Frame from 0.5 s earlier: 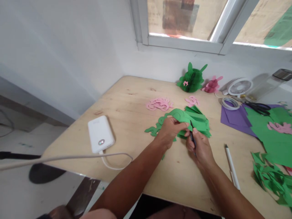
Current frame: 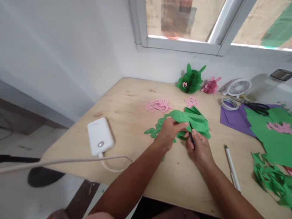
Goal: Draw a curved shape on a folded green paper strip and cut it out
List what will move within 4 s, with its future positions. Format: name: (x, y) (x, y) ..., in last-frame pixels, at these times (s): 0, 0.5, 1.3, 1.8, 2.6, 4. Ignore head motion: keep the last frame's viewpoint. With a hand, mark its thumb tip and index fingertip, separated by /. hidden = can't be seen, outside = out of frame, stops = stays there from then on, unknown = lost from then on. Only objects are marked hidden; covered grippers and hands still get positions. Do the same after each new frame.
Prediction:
left hand: (192, 124)/(188, 127) (190, 124)/(187, 126) (190, 124)/(185, 128) (189, 124)/(185, 128) (190, 126)/(185, 130) (186, 127)/(183, 128)

